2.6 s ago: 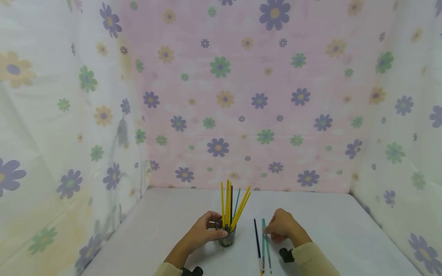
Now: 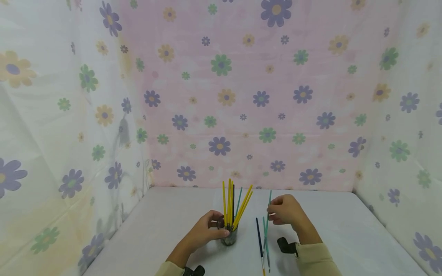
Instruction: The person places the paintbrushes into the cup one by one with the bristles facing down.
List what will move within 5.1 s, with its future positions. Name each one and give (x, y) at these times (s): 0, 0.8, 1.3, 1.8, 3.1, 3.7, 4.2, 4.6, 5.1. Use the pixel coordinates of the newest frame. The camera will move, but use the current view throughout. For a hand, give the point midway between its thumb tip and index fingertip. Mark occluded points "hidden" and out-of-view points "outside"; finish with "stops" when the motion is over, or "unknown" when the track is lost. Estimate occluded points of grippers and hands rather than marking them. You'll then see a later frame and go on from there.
teal paintbrush: (267, 219) (258, 200) (246, 206) (240, 213) stops
right hand: (264, 206) (257, 192) (244, 199) (239, 207) (244, 199) (261, 196) (267, 211) (266, 221) (262, 229)

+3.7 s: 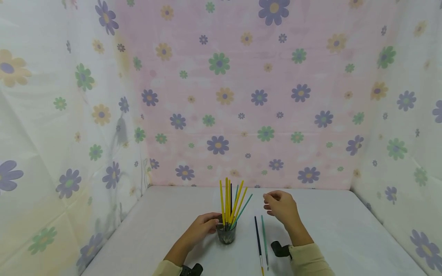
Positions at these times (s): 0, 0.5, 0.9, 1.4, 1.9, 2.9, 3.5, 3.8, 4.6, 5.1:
teal paintbrush: (265, 242) (265, 242) (265, 242) (265, 242) (265, 242) (271, 236) (272, 231) (273, 226) (271, 208) (269, 193)
right hand: (259, 195) (265, 210) (265, 219) (261, 227) (261, 229) (265, 222) (266, 214) (267, 207) (268, 190) (268, 182)

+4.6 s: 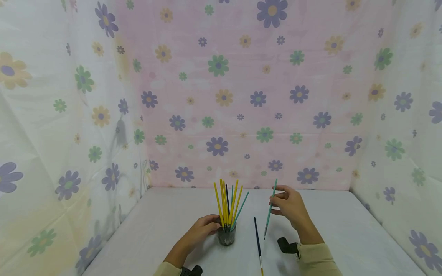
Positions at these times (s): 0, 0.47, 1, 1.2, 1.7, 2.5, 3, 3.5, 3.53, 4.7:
teal paintbrush: (270, 209) (269, 195) (257, 196) (252, 197) (243, 206) (238, 214) stops
right hand: (267, 192) (267, 183) (259, 184) (254, 186) (243, 195) (237, 204) (242, 198) (255, 194) (256, 194) (260, 225)

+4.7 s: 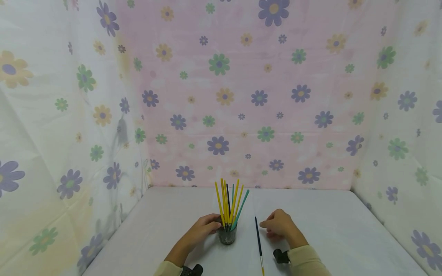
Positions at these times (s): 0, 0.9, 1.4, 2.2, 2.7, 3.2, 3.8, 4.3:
dark blue paintbrush: (260, 245) (259, 245) (259, 243) (265, 228) (264, 216) (263, 206) (256, 197) (245, 201)
right hand: (261, 224) (253, 232) (256, 229) (262, 209) (262, 198) (261, 190) (256, 185) (245, 191)

